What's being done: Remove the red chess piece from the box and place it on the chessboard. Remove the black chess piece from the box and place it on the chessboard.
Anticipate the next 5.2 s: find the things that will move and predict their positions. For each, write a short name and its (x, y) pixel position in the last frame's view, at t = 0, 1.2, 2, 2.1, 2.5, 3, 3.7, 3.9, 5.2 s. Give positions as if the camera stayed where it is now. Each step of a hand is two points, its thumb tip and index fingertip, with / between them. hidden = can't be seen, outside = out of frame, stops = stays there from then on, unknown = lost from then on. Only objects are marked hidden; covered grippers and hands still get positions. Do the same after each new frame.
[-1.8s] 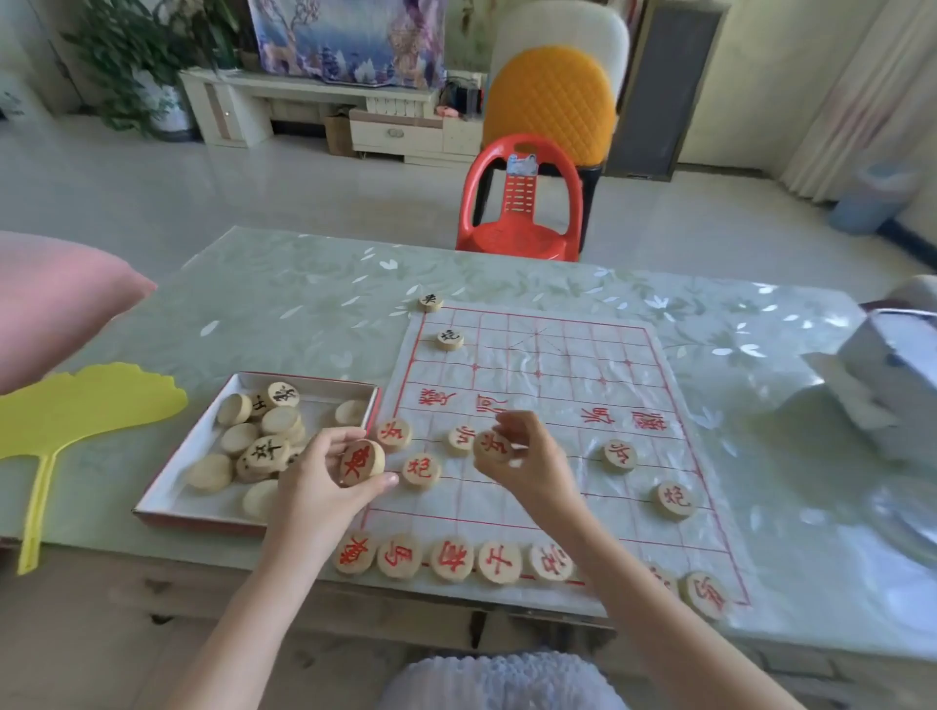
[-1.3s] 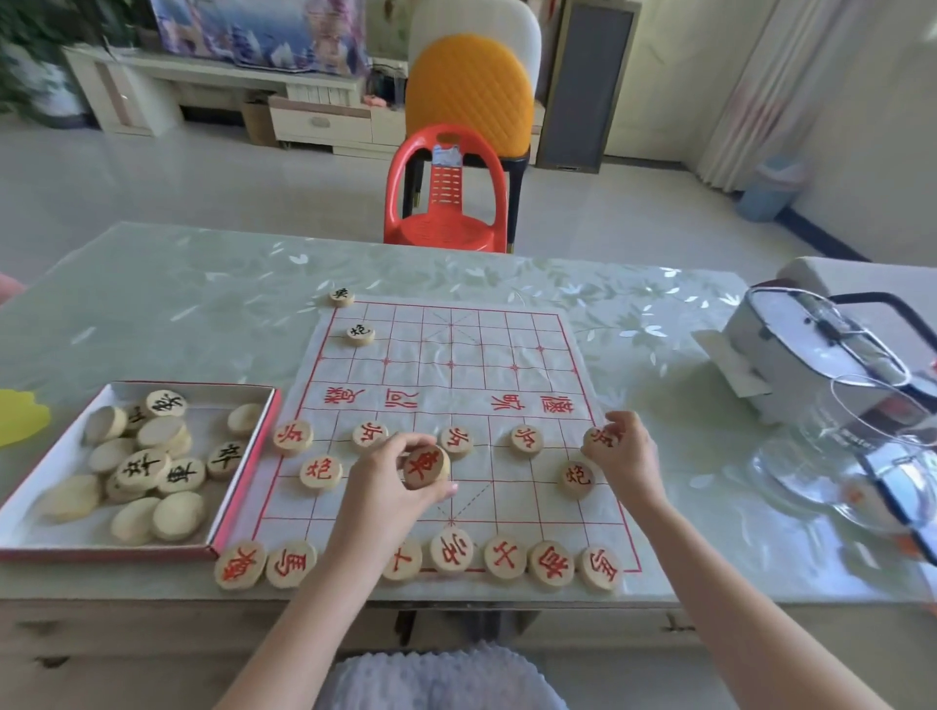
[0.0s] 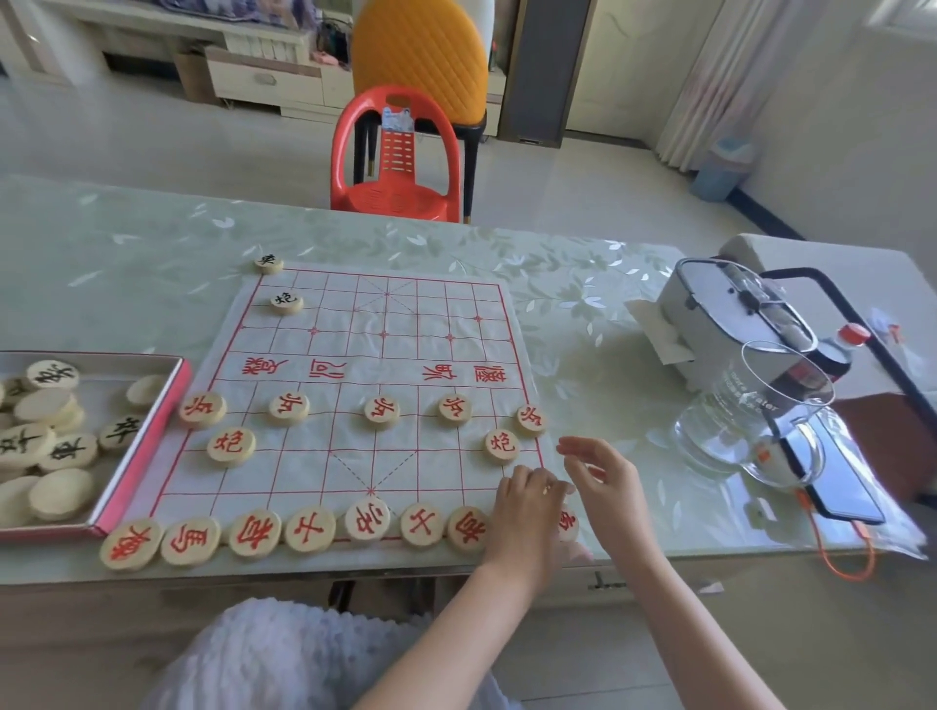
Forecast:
black soldier chess piece: (21, 445) (17, 445) (74, 363) (137, 341) (240, 319) stops
black soldier chess piece: (123, 432) (123, 432) (156, 361) (227, 335) (314, 320) stops
black advisor chess piece: hidden hidden hidden (6, 461) (6, 461) (6, 461) (12, 458) (18, 456) (394, 298)
black chariot chess piece: (69, 451) (69, 451) (69, 451) (69, 451) (69, 451) (65, 451) (59, 452) (62, 453) (459, 313)
left hand: (594, 538)/(566, 479) (14, 472)/(15, 435) (99, 370)/(72, 338) (156, 347)/(134, 319) (247, 319)/(235, 300) (186, 325)/(184, 309) (15, 469)/(20, 442) (23, 473)/(25, 433) (405, 312)/(399, 285)
right hand: (570, 457)/(557, 441) (203, 439)/(194, 414) (141, 367)/(152, 340) (213, 342)/(224, 315) (303, 325)/(317, 302) (243, 342)/(248, 314) (47, 456)/(78, 426) (58, 464)/(80, 428) (447, 315)/(463, 294)

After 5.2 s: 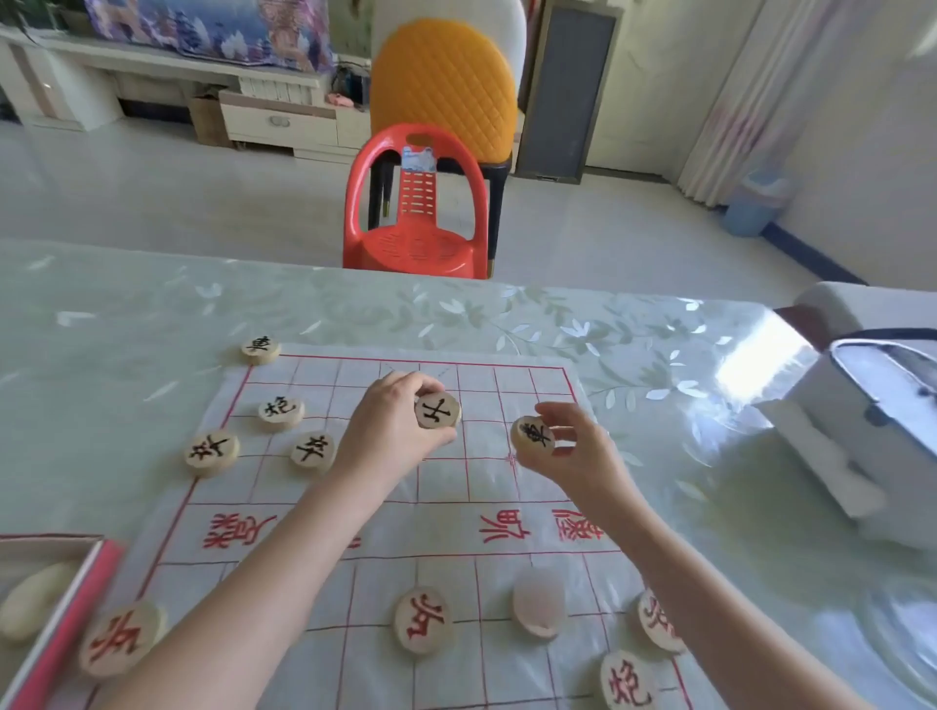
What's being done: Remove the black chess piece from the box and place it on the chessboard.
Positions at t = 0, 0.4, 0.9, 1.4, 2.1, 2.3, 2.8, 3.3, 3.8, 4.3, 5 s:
black advisor chess piece: (436, 411) (448, 383) (455, 358) stops
black chariot chess piece: (533, 435) (562, 416) (565, 386) (562, 364) stops
black general chess piece: (38, 600) (38, 600) (38, 600) (38, 600) (38, 600) (40, 602) (46, 607) (7, 612) outside outside (63, 561)
black soldier chess piece: outside outside outside outside outside outside outside outside outside outside (169, 612)
left hand: (454, 434)/(443, 392) (465, 401)/(452, 370) (477, 373)/(452, 343) (450, 373)/(439, 353) (244, 504)/(255, 480) (57, 631)/(82, 589) (6, 658)/(69, 572) (4, 618)/(23, 577) outside outside (93, 591)/(68, 520)
right hand: (516, 440)/(534, 403) (549, 420)/(563, 386) (554, 388)/(567, 362) (554, 365)/(564, 355) (308, 534)/(307, 491) (176, 603)/(182, 543) (51, 684)/(61, 618) outside outside outside (147, 641)/(200, 551)

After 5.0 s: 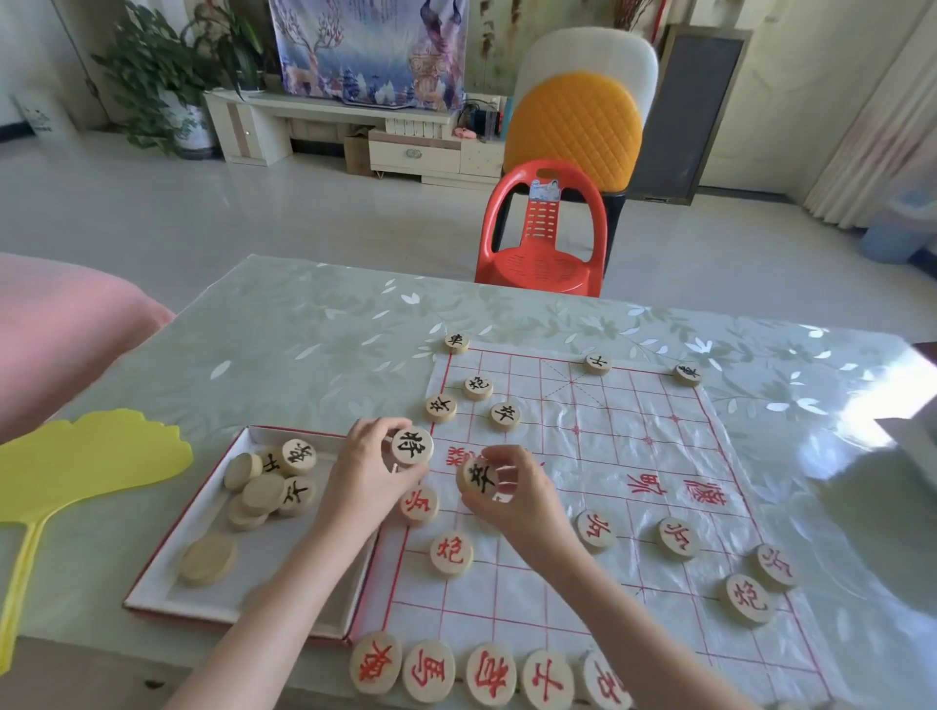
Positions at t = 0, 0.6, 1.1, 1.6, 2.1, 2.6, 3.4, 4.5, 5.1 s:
black general chess piece: (411, 447) (524, 419) (563, 369) (568, 357) stops
black soldier chess piece: (477, 477) (587, 422) (579, 423) stops
black soldier chess piece: (294, 495) (294, 495) (294, 495) (294, 495) (294, 495) (306, 509) (325, 532) (322, 534) (368, 485)
black elephant chess piece: (297, 454) (297, 454) (297, 454) (297, 454) (297, 454) (297, 454) (297, 454) (343, 483) (458, 463)
left hand: (425, 465)/(411, 426) (537, 437)/(523, 402) (575, 385)/(562, 360) (580, 366)/(562, 343) (501, 392)/(509, 387) (342, 496)/(361, 477) (336, 551)/(334, 493) (338, 547)/(318, 513) (396, 505)/(376, 468)
right hand: (463, 492)/(481, 452) (575, 424)/(585, 404) (599, 414)/(606, 393) (613, 405)/(607, 388) (553, 443)/(545, 424) (480, 501)/(470, 475) (377, 492)/(355, 471) (323, 499)/(334, 455) (446, 477)/(448, 439)

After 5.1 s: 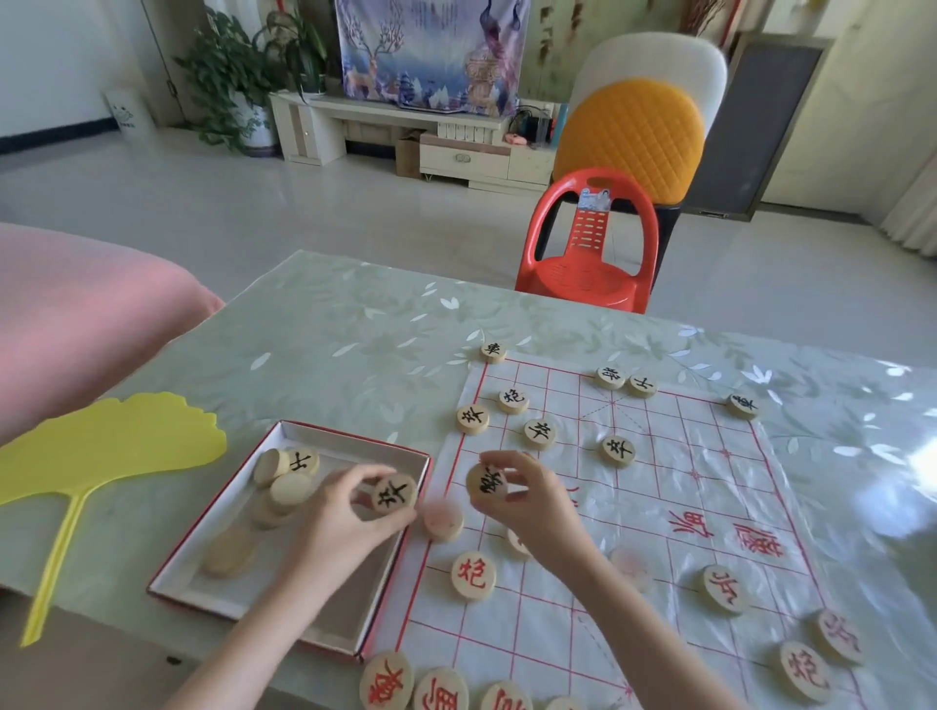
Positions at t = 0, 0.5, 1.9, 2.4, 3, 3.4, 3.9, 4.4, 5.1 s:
black soldier chess piece: (392, 495) (620, 453) (697, 471) stops
black elephant chess piece: (486, 482) (687, 480) (695, 392) (677, 393) stops
black elephant chess piece: (304, 608) (304, 608) (304, 608) (304, 608) (304, 608) (298, 605) (284, 587) (303, 602) (301, 596)
black soldier chess piece: (291, 490) (291, 490) (291, 490) (291, 490) (291, 490) (291, 490) (291, 490) (298, 488) (323, 484)
left hand: (419, 519)/(401, 478) (643, 480)/(628, 438) (701, 467)/(694, 438) (683, 463)/(680, 435) (473, 512)/(483, 490) (302, 609)/(301, 575) (298, 601)/(306, 574) (309, 607)/(306, 574) (324, 621)/(317, 568)
right hand: (473, 495)/(477, 455) (672, 482)/(682, 452) (689, 388)/(698, 369) (677, 397)/(688, 374) (517, 505)/(503, 477) (438, 534)/(422, 513) (378, 514)/(360, 489) (285, 527)/(301, 481) (314, 509)/(329, 455)

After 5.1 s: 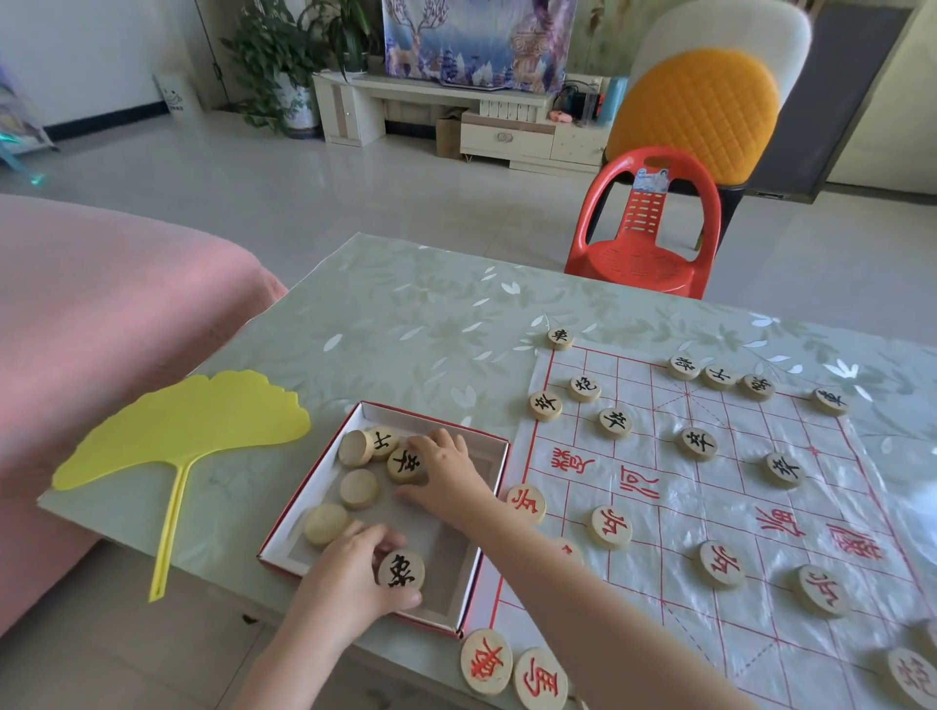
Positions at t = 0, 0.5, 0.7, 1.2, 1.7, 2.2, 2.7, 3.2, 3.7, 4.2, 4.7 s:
black elephant chess piece: (401, 571) (421, 519) (500, 468) (637, 352) (624, 353) stops
black soldier chess piece: (406, 464) (494, 447) (585, 453) (722, 466) (734, 466) (829, 488) (877, 492) stops
black cannon chess piece: (359, 487) (359, 487) (359, 487) (359, 487) (359, 487) (359, 487) (359, 487) (359, 487) (359, 487) (364, 472) (382, 512)
left hand: (421, 595)/(411, 544) (437, 543)/(432, 500) (516, 483)/(503, 442) (647, 360)/(637, 344) (637, 359)/(621, 342) (696, 403)/(707, 395) (709, 439)/(726, 436) (640, 447)/(667, 441) (368, 516)/(380, 480) (362, 503)/(365, 482) (387, 509)/(385, 497)
right hand: (399, 488)/(409, 437) (482, 458)/(496, 424) (572, 466)/(584, 431) (707, 479)/(718, 447) (719, 479)/(731, 445) (809, 493)/(828, 465) (861, 491)/(885, 474) (753, 488)/(748, 461) (590, 523)/(576, 499) (503, 510)/(485, 496) (411, 462)/(378, 425)

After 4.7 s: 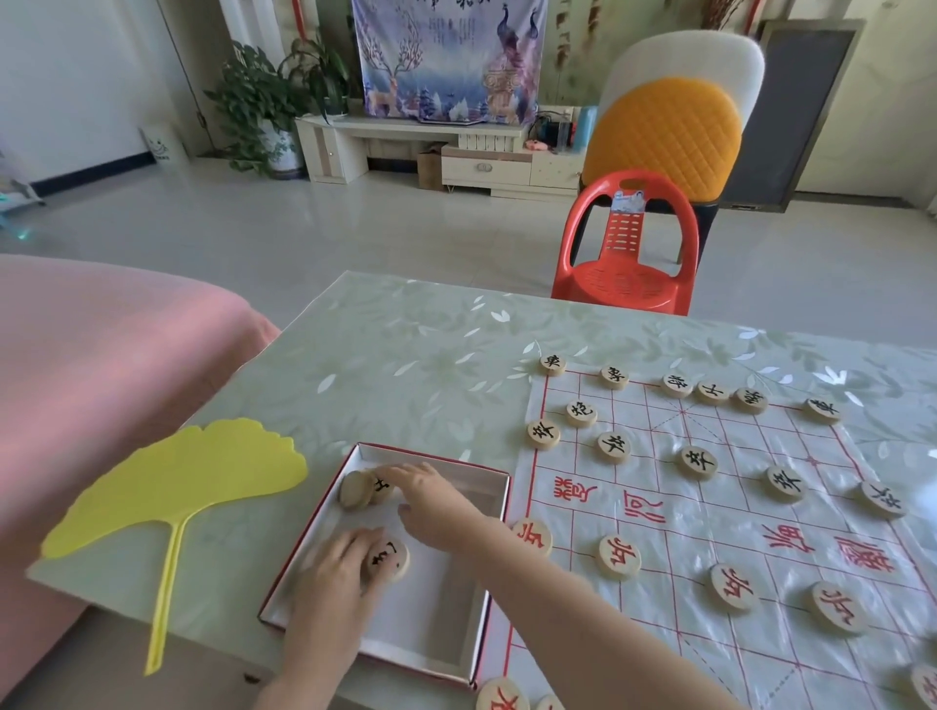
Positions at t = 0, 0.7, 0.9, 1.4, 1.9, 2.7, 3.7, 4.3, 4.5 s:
black cannon chess piece: (385, 559) (387, 559) (389, 555) (454, 507) (679, 452) (678, 457) (827, 448) stops
black advisor chess piece: (379, 485) (381, 494) (407, 503) (584, 482) (681, 412) (649, 381) stops
left hand: (390, 556)/(388, 542) (404, 573)/(390, 546) (407, 572)/(391, 540) (460, 538)/(455, 494) (688, 475)/(672, 436) (689, 481)/(675, 445) (841, 449)/(810, 410) (401, 533)/(403, 502) (357, 573)/(351, 534)
right hand: (412, 504)/(377, 467) (371, 521)/(374, 475) (398, 518)/(402, 475) (571, 500)/(575, 455) (670, 421)/(677, 392) (672, 386)/(682, 361) (904, 497)/(896, 472) (769, 527)/(765, 497) (715, 537)/(703, 503)

